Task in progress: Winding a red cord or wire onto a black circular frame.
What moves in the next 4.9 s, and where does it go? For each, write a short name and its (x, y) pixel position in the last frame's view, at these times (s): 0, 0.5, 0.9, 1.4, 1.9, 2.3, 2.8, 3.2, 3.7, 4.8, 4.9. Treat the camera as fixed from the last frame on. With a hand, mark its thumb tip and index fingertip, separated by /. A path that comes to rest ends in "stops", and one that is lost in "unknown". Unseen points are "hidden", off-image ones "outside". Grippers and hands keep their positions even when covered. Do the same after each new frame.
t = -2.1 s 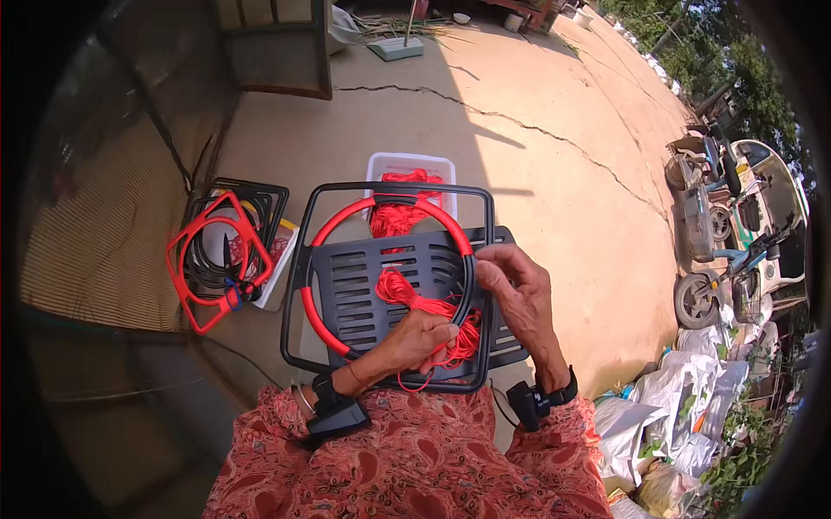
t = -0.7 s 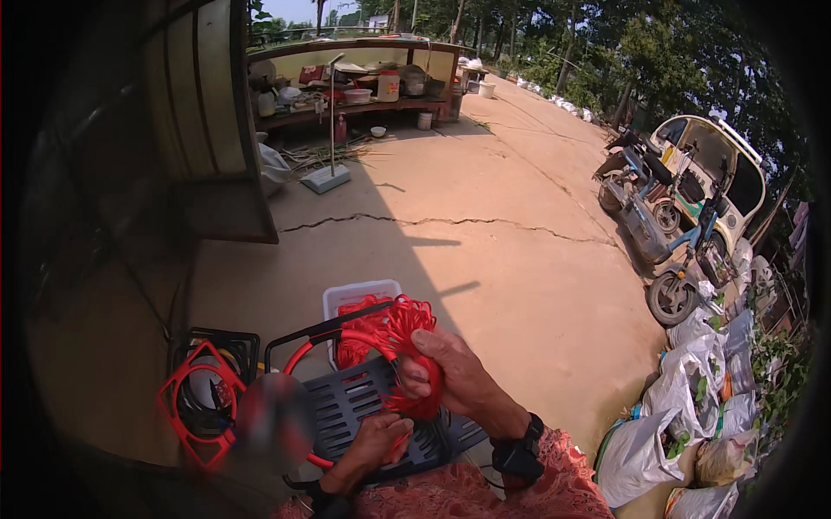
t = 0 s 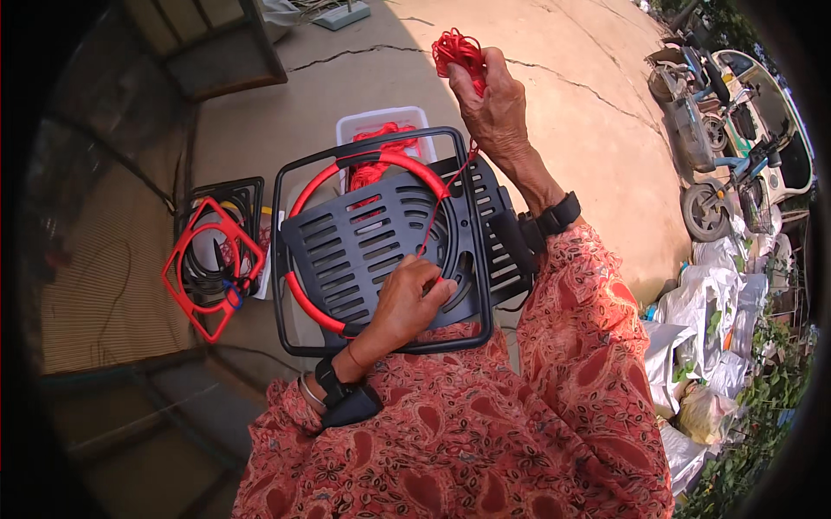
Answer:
black square frame with red-wrapped ring: (377, 243) (352, 238) (356, 236) (346, 237) (321, 231) (322, 226) (348, 238) (347, 240) (350, 236) (337, 234) (343, 242)
bundle of red cord: (462, 65) (736, 214) (654, 270) (471, 283) (436, 247) (409, 213) (449, 271) (381, 219) (437, 155) (488, 233) (480, 225)
left hand: (453, 285)/(432, 290) (424, 254)/(413, 265) (414, 233)/(425, 254) (420, 232)/(428, 257) (417, 230)/(414, 239) (424, 238)/(420, 242) (430, 246)/(421, 251) (435, 255)/(427, 253) (429, 247)/(421, 257) (412, 231)/(421, 243) (425, 232)/(433, 248)
right hand: (451, 67)/(471, 60) (782, 158)/(771, 160) (694, 220)/(672, 222) (470, 287)/(472, 263) (433, 263)/(432, 229) (437, 250)/(431, 213) (408, 213)/(413, 203) (373, 224)/(374, 203) (443, 115)/(424, 121) (471, 240)/(471, 215) (467, 228)/(473, 219)

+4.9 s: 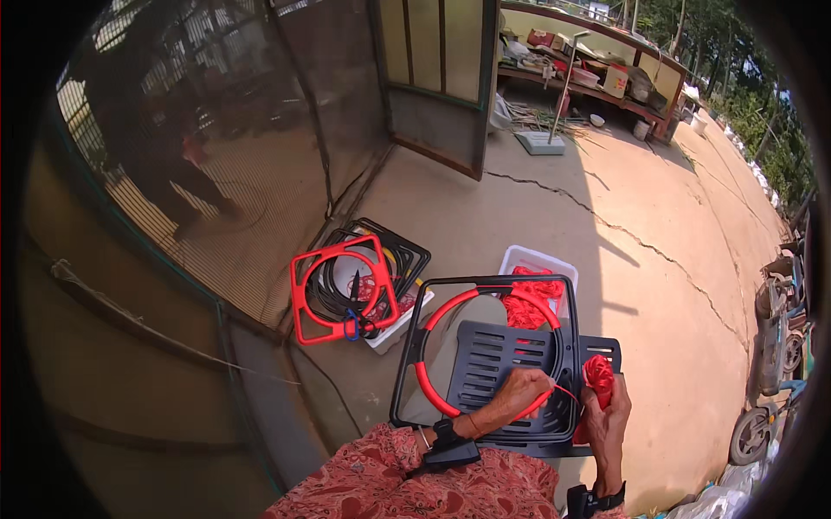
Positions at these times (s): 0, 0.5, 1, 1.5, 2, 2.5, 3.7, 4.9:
black square frame with red-wrapped ring: (487, 356) (485, 356) (482, 363) (496, 348) (501, 313) (504, 310) (502, 341) (495, 348)
bundle of red cord: (596, 393) (584, 380) (592, 381) (608, 387) (569, 430) (566, 419) (542, 402) (546, 328)
left hand: (552, 380)/(549, 394) (552, 380)/(550, 394) (554, 389)/(557, 407) (575, 387)/(565, 408) (572, 375)/(560, 379) (575, 377)/(563, 368) (555, 401)/(548, 394) (542, 406)/(536, 398)
right hand: (587, 391)/(593, 387) (570, 379)/(572, 383) (577, 384)/(580, 387) (596, 384)/(604, 377) (576, 425)/(581, 414) (562, 399)/(579, 393) (579, 366)/(570, 362) (556, 322)/(549, 310)

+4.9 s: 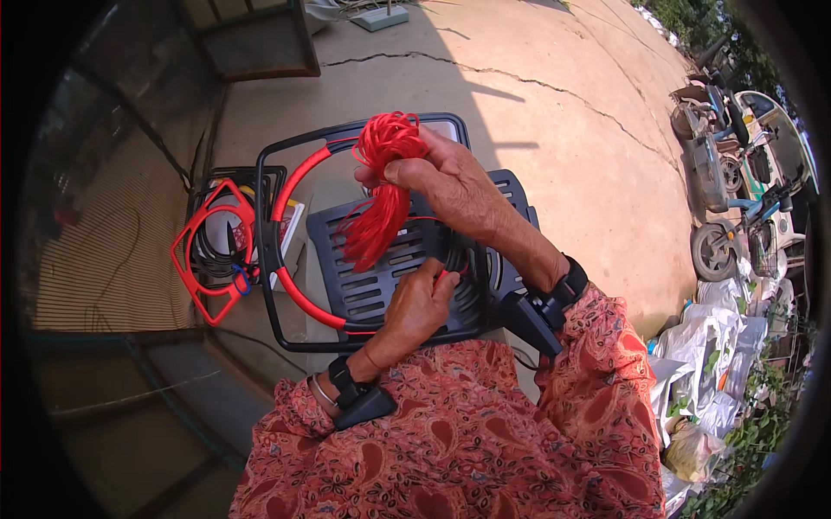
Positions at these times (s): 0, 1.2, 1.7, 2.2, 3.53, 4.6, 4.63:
black square frame with red-wrapped ring: (366, 234) (361, 235) (330, 220) (351, 231) (371, 239) stops
bundle of red cord: (384, 186) (484, 298) (445, 258) (448, 267) (383, 213) (527, 287) (523, 292)
left hand: (451, 279)/(442, 272) (432, 246)/(445, 265) (433, 246)/(429, 259) (442, 257)/(434, 267) (452, 275)/(445, 278) (434, 250)/(442, 272) (434, 251)/(442, 272)
right hand: (390, 172)/(382, 163) (495, 312)/(495, 279) (448, 271)/(452, 246) (455, 267)/(461, 250) (388, 222)/(389, 198) (540, 297)/(536, 265) (535, 301)/(530, 271)

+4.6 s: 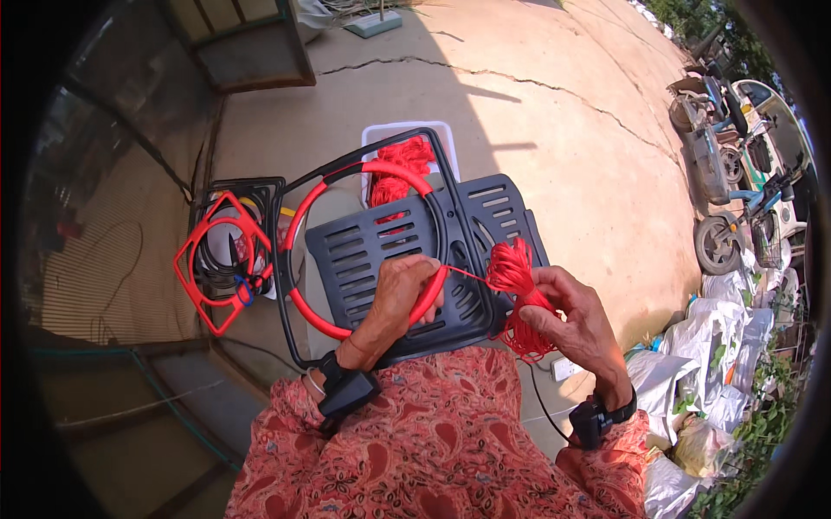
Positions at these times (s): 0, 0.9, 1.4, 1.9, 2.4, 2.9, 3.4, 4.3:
black square frame with red-wrapped ring: (375, 247) (382, 248) (381, 251) (353, 239) (328, 235) (358, 258) (376, 261) (372, 265)
bundle of red cord: (522, 297) (598, 272) (567, 295) (457, 269) (448, 263) (458, 297) (442, 286) (585, 255)
left hand: (433, 257)/(442, 278) (451, 267)/(457, 290) (449, 267)/(458, 286) (437, 252)/(432, 260) (436, 250)/(429, 246) (440, 277)/(436, 275) (454, 287)/(450, 287) (452, 281)/(455, 287)
right hand: (534, 306)/(530, 276) (608, 250)/(601, 244) (569, 280)/(567, 267) (455, 283)/(463, 272) (452, 273)/(454, 246) (466, 226)/(471, 253) (463, 202)/(467, 211) (590, 191)/(549, 213)

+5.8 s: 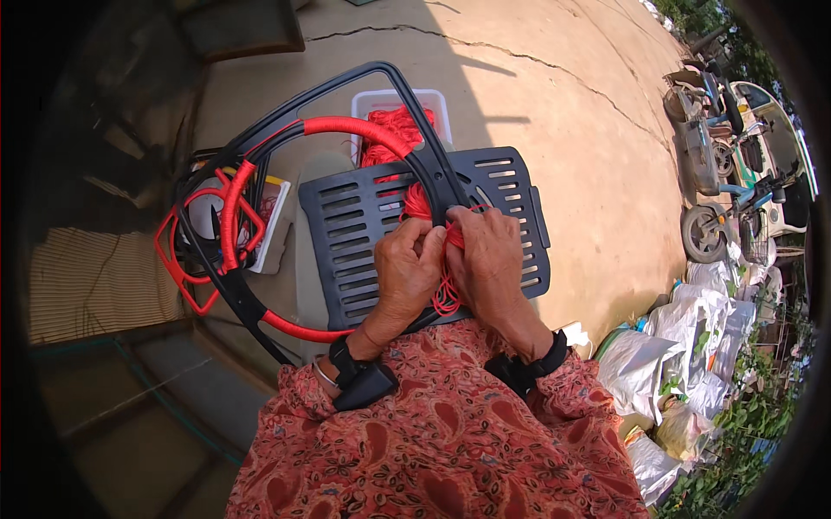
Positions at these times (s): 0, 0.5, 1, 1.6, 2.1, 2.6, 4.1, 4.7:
black square frame with red-wrapped ring: (328, 222) (359, 238) (360, 237) (360, 235) (366, 232) (371, 235) (321, 227) (351, 227)
bundle of red cord: (441, 240) (455, 267) (424, 231) (571, 223) (572, 275) (569, 260) (432, 259) (456, 259)
left hand: (439, 228)/(431, 234) (448, 242)/(444, 248) (449, 248)/(445, 258) (439, 237)/(445, 252) (434, 233)/(444, 252) (446, 245)/(459, 268) (427, 228)/(412, 247) (450, 252)/(440, 253)
right hand: (453, 245)/(454, 214) (421, 219)/(431, 199) (396, 202)/(404, 184) (585, 181)/(547, 186) (577, 246)/(557, 242) (566, 239)/(560, 236) (442, 239)/(444, 225) (418, 196)/(425, 188)

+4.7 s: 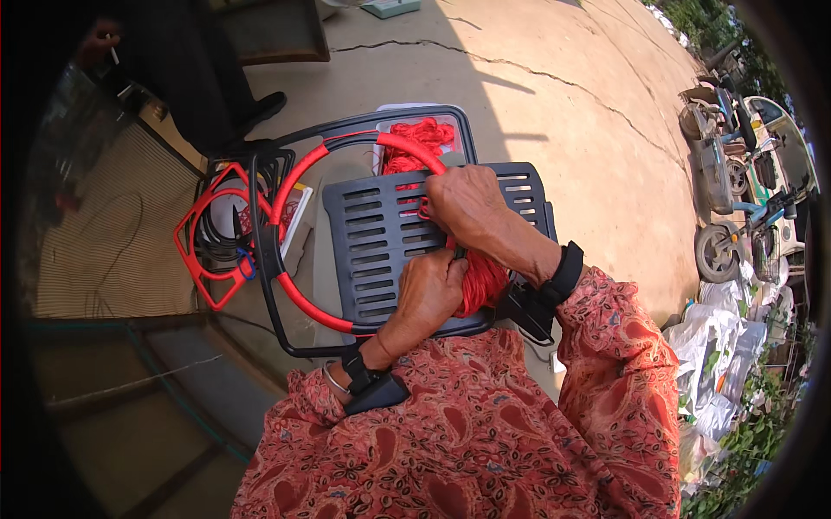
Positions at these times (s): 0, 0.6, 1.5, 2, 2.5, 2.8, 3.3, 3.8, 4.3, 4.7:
black square frame with red-wrapped ring: (371, 231) (379, 239) (387, 234) (361, 224) (345, 217) (356, 236) (384, 243) (377, 240) stops
bundle of red cord: (471, 267) (418, 195) (551, 275) (469, 256) (455, 253) (459, 272) (480, 301) (460, 265) (440, 238) (425, 206)
left hand: (465, 259)/(456, 261) (461, 264)/(448, 275) (449, 235)/(451, 253) (447, 234)/(440, 245) (448, 235)/(438, 242) (450, 242)/(442, 249) (466, 264)/(464, 254) (458, 261)/(452, 259) (450, 262)/(446, 255) (448, 261)/(442, 254)
right hand: (437, 205)/(444, 198) (408, 195)/(409, 177) (562, 273)/(556, 249) (466, 279)/(471, 265) (461, 253)/(461, 231) (454, 235)/(457, 218) (452, 233)/(454, 227) (412, 208)/(423, 196) (432, 201)/(440, 193) (431, 176)/(441, 174)

